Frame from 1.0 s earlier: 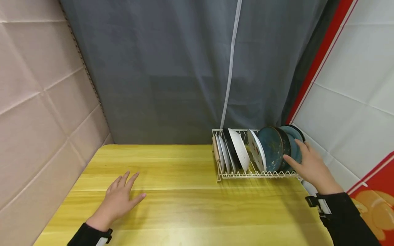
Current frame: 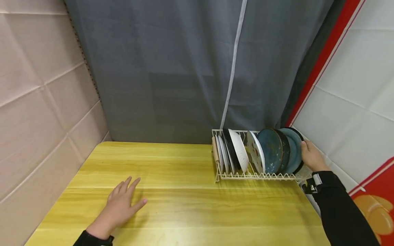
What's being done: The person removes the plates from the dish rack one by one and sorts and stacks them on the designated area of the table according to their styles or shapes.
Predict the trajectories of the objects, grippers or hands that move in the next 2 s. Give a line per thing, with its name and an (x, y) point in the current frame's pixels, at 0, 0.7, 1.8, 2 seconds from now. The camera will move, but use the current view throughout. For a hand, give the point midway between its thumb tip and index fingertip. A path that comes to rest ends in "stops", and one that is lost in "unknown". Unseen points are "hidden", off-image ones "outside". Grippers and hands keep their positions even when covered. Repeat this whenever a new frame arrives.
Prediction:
cream plate with dark striped rim: (300, 140) (305, 147) (338, 130) hidden
right hand: (309, 140) (322, 141) (388, 133) unknown

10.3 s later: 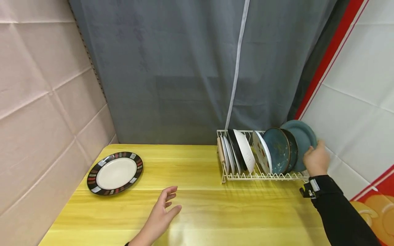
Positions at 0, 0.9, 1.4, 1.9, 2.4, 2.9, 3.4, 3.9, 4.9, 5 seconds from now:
plain light blue plate: (301, 142) (318, 126) (287, 138) (257, 156) (232, 173) (212, 188) (205, 194) (204, 195) (182, 183) (176, 180)
left hand: (181, 197) (176, 196) (176, 195) (178, 193) (180, 192) (183, 193) (182, 193) (180, 194) (157, 190) (152, 190)
right hand: (322, 144) (349, 139) (315, 150) (285, 164) (261, 176) (239, 188) (232, 192) (232, 193) (237, 187) (238, 186)

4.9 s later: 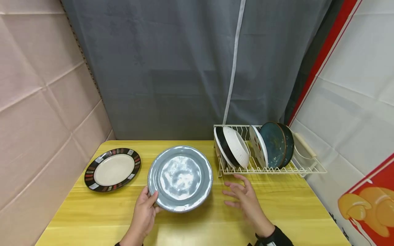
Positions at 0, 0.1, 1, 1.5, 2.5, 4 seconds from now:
plain light blue plate: (180, 178) (174, 176) (119, 172) (116, 174) (115, 174) (113, 171)
left hand: (156, 186) (150, 186) (102, 187) (99, 187) (110, 191) (111, 188)
right hand: (234, 181) (235, 180) (252, 175) (263, 172) (271, 168) (287, 161)

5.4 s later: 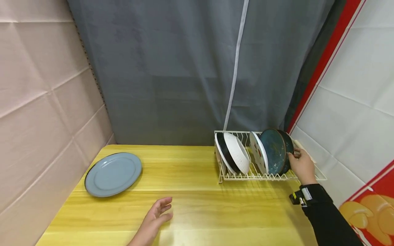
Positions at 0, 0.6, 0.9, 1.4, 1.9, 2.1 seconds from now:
dark teal plate with white blossoms: (289, 148) (289, 146) (294, 144) (331, 125) (296, 139) (280, 145)
right hand: (296, 151) (296, 153) (310, 148) (351, 140) (315, 150) (301, 154)

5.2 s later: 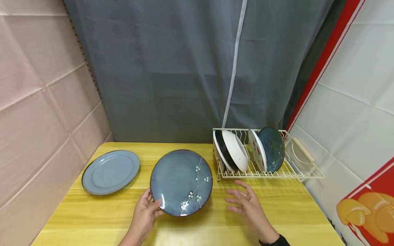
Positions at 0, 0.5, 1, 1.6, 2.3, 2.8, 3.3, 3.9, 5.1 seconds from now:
dark teal plate with white blossoms: (181, 182) (149, 175) (126, 173) (113, 171) stops
left hand: (159, 194) (128, 191) (109, 190) (99, 188) (91, 189) (93, 193) (117, 185) (147, 191) (169, 205)
right hand: (237, 187) (245, 184) (258, 179) (271, 174) (278, 173) (288, 167) (292, 160) (295, 156) (288, 154)

